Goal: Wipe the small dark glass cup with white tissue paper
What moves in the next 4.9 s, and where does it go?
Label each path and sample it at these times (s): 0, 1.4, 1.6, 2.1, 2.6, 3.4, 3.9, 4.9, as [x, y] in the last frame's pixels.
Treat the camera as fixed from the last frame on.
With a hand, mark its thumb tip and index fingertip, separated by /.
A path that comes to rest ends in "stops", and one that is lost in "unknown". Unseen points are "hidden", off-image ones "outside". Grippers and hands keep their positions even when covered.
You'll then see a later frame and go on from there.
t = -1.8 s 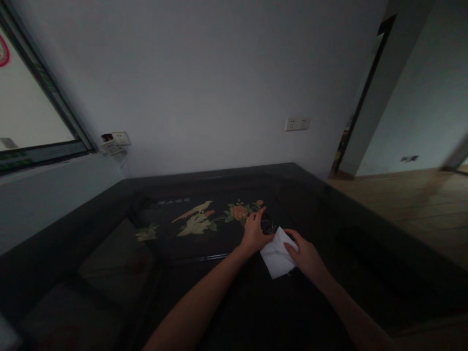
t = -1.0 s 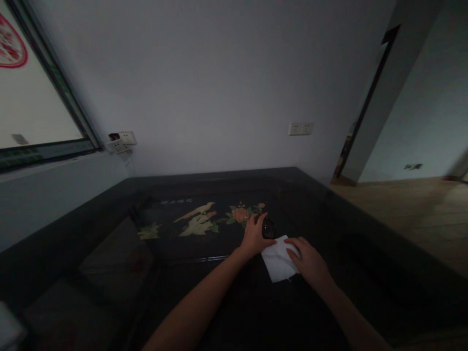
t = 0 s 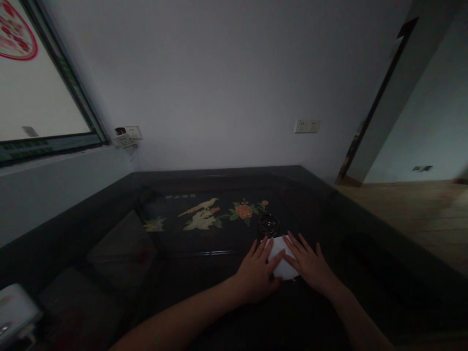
left hand: [283, 283]/[286, 252] [247, 239]/[253, 245] [244, 240]/[245, 254] [242, 242]/[246, 258] unknown
right hand: [284, 255]/[283, 238] [210, 275]/[205, 242] [209, 273]/[208, 256] [214, 262]/[212, 257] [217, 255]/[212, 253] [209, 260]/[211, 250] [209, 267]/[211, 253] [218, 242]/[219, 254]

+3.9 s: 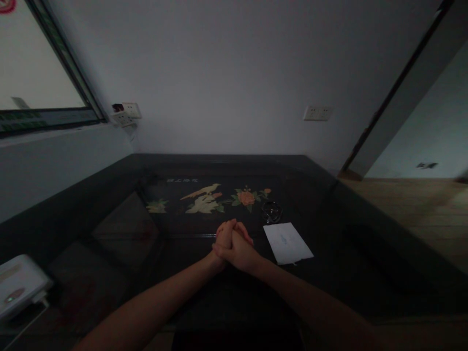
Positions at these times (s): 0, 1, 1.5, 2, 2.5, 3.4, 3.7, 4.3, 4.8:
left hand: [239, 218]/[244, 239] [239, 215]/[251, 222] [240, 218]/[252, 221] [260, 251]/[255, 227] [253, 238]/[249, 233] [261, 252]/[256, 222] [259, 247]/[257, 223] [254, 234]/[258, 225] [257, 241]/[257, 226]
right hand: [213, 249]/[215, 235] [222, 226]/[223, 237] [236, 215]/[224, 230] [243, 209]/[228, 240] [235, 215]/[222, 241] [241, 211]/[228, 238] stops

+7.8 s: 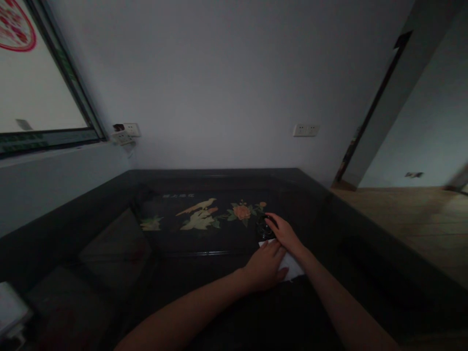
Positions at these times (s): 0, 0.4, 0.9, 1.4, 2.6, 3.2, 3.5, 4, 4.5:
small dark glass cup: [267, 225] [268, 225] [253, 226] [207, 222] [185, 223] stops
white tissue paper: [287, 263] [267, 265] [200, 262] [182, 253] [173, 255] [168, 254] stops
left hand: [288, 271]/[290, 249] [261, 281]/[271, 262] [192, 273]/[207, 259] [170, 258]/[190, 243] [176, 247]/[179, 237] [236, 259]/[236, 266] [236, 269]/[235, 274] stops
right hand: [267, 219]/[264, 215] [265, 238]/[265, 212] [249, 239]/[252, 215] [204, 236]/[208, 211] [190, 239]/[192, 212] [239, 239]/[237, 246] [236, 243]/[240, 254] [235, 246]/[242, 257] [235, 248]/[242, 258]

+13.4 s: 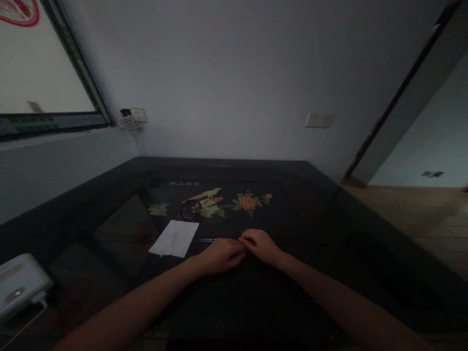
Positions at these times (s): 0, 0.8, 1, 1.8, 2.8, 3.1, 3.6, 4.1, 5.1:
small dark glass cup: [191, 210] [191, 210] [191, 209] [191, 207] [191, 209] [191, 210] [193, 209] [212, 216] [241, 229]
white tissue paper: [175, 239] [175, 239] [175, 239] [175, 239] [173, 243] [170, 244] [178, 237] [246, 228] [264, 231]
left hand: [242, 257]/[240, 260] [236, 240]/[235, 244] [212, 207]/[214, 205] [195, 209]/[193, 198] [193, 217]/[192, 199] [191, 216]/[193, 198] [195, 217]/[191, 197] [215, 227]/[210, 203] [244, 245]/[238, 213]
right hand: [240, 240]/[241, 246] [241, 239]/[242, 245] [240, 238]/[239, 242] [212, 243]/[206, 233] [191, 234]/[190, 235] [176, 248]/[184, 232] [192, 235]/[193, 231] [258, 227]/[255, 226] [265, 231]/[267, 214]

